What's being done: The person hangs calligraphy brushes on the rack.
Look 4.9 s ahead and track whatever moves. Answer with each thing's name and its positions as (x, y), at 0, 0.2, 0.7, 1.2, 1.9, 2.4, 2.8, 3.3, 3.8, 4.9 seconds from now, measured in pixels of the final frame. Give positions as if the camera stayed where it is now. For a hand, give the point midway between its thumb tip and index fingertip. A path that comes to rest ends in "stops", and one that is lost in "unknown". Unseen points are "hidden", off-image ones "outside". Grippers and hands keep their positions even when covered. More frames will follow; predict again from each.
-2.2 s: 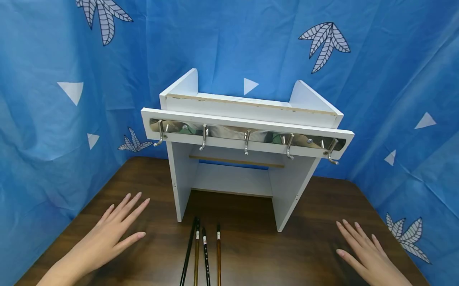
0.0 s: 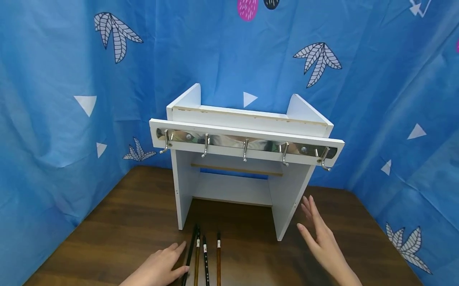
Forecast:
large plain black calligraphy brush: (187, 269) (187, 269) (187, 269) (187, 269) (186, 266) (182, 263) (180, 264) (181, 264) (189, 260) (204, 250)
left hand: (185, 261) (186, 261) (188, 261) (188, 261) (187, 262) (183, 260) (183, 258) (184, 255) (191, 252) (204, 248)
right hand: (305, 214) (303, 214) (299, 213) (298, 212) (298, 205) stops

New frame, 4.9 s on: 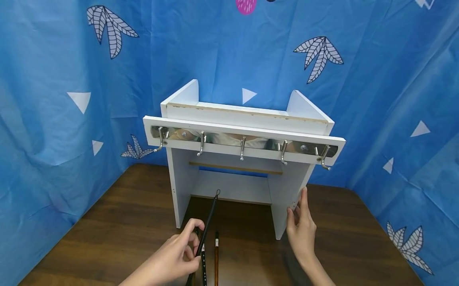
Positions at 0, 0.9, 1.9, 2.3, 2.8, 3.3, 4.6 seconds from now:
large plain black calligraphy brush: (199, 251) (206, 247) (233, 235) (252, 232) (260, 231) (260, 229) (263, 223)
left hand: (200, 248) (211, 240) (239, 228) (259, 224) (267, 222) (269, 219) (269, 216)

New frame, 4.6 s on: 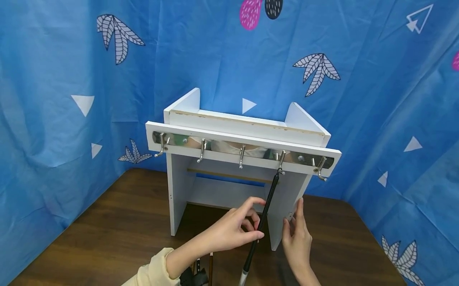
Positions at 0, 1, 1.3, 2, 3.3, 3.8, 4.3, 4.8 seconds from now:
large plain black calligraphy brush: (259, 230) (262, 223) (264, 220) (265, 215) stops
golden-brown calligraphy brush with black ends: (193, 274) (193, 274) (193, 274) (193, 274) (193, 274) (193, 277) (189, 278) (183, 279)
left hand: (266, 223) (264, 233) (265, 235) (263, 228) (194, 256) (193, 258) (189, 260) (184, 260)

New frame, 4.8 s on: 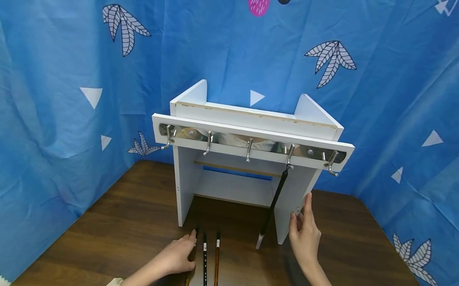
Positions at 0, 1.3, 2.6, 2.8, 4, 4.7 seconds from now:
golden-brown calligraphy brush with black ends: (190, 272) (182, 269) (189, 262) (192, 259) (201, 255) (206, 252)
left hand: (192, 251) (186, 247) (197, 242) (200, 239) (207, 235) (213, 233)

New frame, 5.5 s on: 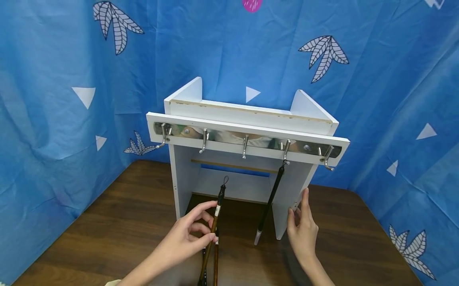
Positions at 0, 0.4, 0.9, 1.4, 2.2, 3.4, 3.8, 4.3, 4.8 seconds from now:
golden-brown calligraphy brush with black ends: (210, 242) (215, 237) (221, 231) (227, 225) (229, 222) (232, 219) (232, 219) (231, 218) (231, 211)
left hand: (217, 222) (222, 218) (230, 211) (234, 206) (236, 199) stops

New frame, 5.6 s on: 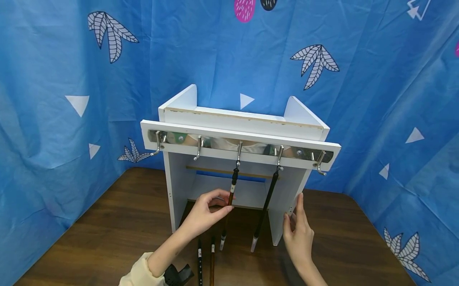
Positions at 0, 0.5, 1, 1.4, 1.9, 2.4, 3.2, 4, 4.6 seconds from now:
left hand: (232, 205) (232, 209) (229, 213) (221, 218) (209, 246) (204, 259) (199, 262) (200, 268) (199, 267)

